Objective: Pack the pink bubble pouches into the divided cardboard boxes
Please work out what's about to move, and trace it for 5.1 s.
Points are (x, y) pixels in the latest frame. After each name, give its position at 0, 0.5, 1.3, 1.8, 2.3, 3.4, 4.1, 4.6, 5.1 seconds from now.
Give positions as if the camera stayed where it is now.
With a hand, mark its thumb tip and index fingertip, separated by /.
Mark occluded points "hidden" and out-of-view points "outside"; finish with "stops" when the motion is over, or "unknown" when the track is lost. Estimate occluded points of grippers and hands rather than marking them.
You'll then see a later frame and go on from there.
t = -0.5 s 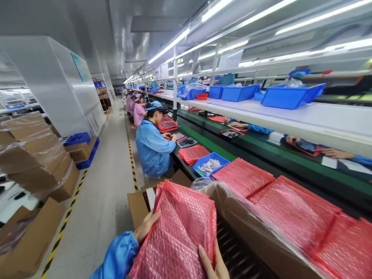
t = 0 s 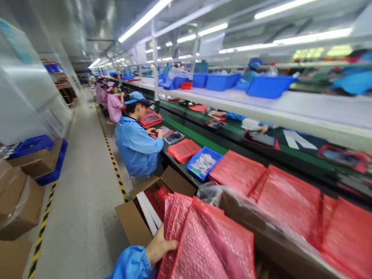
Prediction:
stack of pink bubble pouches: (206, 248) (189, 244) (189, 234) (190, 244) (205, 262) (195, 241) (196, 247) stops
pink bubble pouch: hidden hidden hidden hidden (213, 270) outside hidden hidden hidden
left hand: (162, 219)/(165, 213) (187, 231)/(176, 221) (188, 230)/(176, 222) (188, 229)/(176, 219) (177, 219)/(175, 214) (189, 232)/(178, 220) (186, 227)/(182, 221) unknown

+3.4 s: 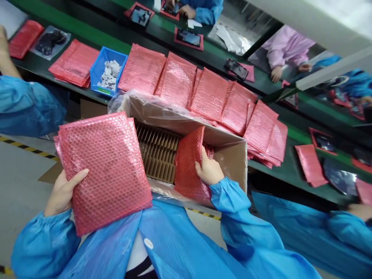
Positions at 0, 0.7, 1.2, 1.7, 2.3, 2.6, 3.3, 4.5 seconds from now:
pink bubble pouch: hidden hidden hidden (189, 162) (177, 156) (175, 155) (174, 161) hidden

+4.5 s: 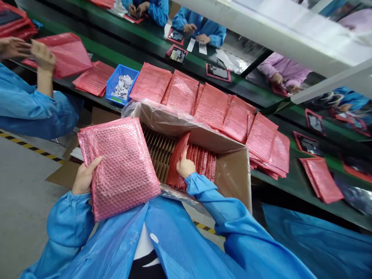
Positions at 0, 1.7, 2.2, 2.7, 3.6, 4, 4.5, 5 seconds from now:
stack of pink bubble pouches: (119, 167) (123, 171) (119, 163) (120, 164) (120, 159) (119, 158) (118, 160) hidden
pink bubble pouch: hidden hidden (180, 161) (170, 160) hidden hidden hidden hidden
pink bubble pouch: hidden hidden hidden hidden (194, 163) (174, 156) (168, 156) hidden
left hand: (104, 157)/(103, 156) (105, 167)/(107, 165) (108, 158)/(107, 156) (90, 155)/(100, 155) (110, 154)/(110, 153) (109, 155)/(108, 152) (108, 153)/(104, 153) (153, 172)/(153, 168)

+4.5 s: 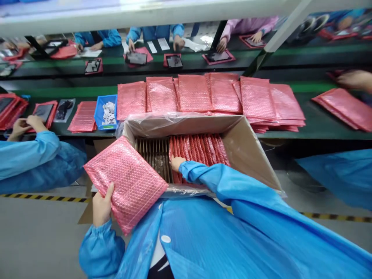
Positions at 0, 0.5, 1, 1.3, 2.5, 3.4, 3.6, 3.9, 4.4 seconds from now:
stack of pink bubble pouches: (285, 105) (285, 105) (285, 105) (285, 105) (285, 105) (286, 105) (282, 111) (280, 112) (310, 120)
pink bubble pouch: hidden (187, 159) (170, 160) (172, 160) (185, 157) hidden hidden hidden hidden
left hand: (114, 181)/(112, 182) (160, 183)/(160, 177) (164, 199)/(164, 197) (164, 200)/(163, 199) (182, 195)/(176, 186) (307, 123)/(287, 125) (305, 119)/(287, 126) (283, 115)/(277, 124) (310, 115)/(290, 120)
right hand: (169, 162)/(172, 159) (193, 158)/(189, 147) (172, 160)/(173, 145) (172, 154)/(172, 143) (180, 169)/(179, 166) (327, 115)/(318, 117) (312, 107)/(305, 110) unknown

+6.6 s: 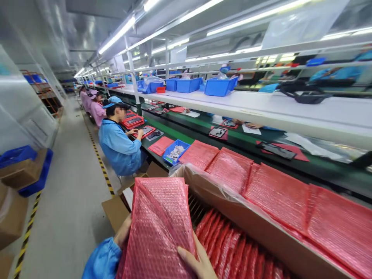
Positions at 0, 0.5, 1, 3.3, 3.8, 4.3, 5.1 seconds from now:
stack of pink bubble pouches: (160, 231) (157, 191) (149, 208) (151, 204) (156, 199) (152, 203) (153, 203)
pink bubble pouch: hidden hidden hidden (198, 221) (196, 202) hidden hidden
pink bubble pouch: hidden hidden hidden hidden (159, 202) (208, 231) (192, 217)
left hand: (142, 211)/(147, 209) (145, 184)/(150, 179) (145, 186)/(148, 183) (146, 183)/(148, 183) (147, 181)/(149, 182) (147, 184)/(149, 183) (147, 186)/(148, 185)

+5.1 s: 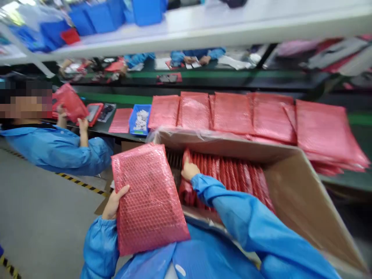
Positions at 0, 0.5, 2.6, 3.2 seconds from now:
stack of pink bubble pouches: (149, 198) (147, 188) (142, 186) (145, 181)
pink bubble pouch: (187, 177) (188, 165) hidden hidden
pink bubble pouch: hidden hidden (205, 192) (184, 170)
left hand: (132, 187)/(132, 183) (131, 188)/(135, 179) (130, 176)/(134, 170) (135, 173)/(137, 170)
right hand: (186, 172)/(189, 158) (188, 173)/(191, 161) (210, 184)/(214, 183) (187, 170)/(191, 156)

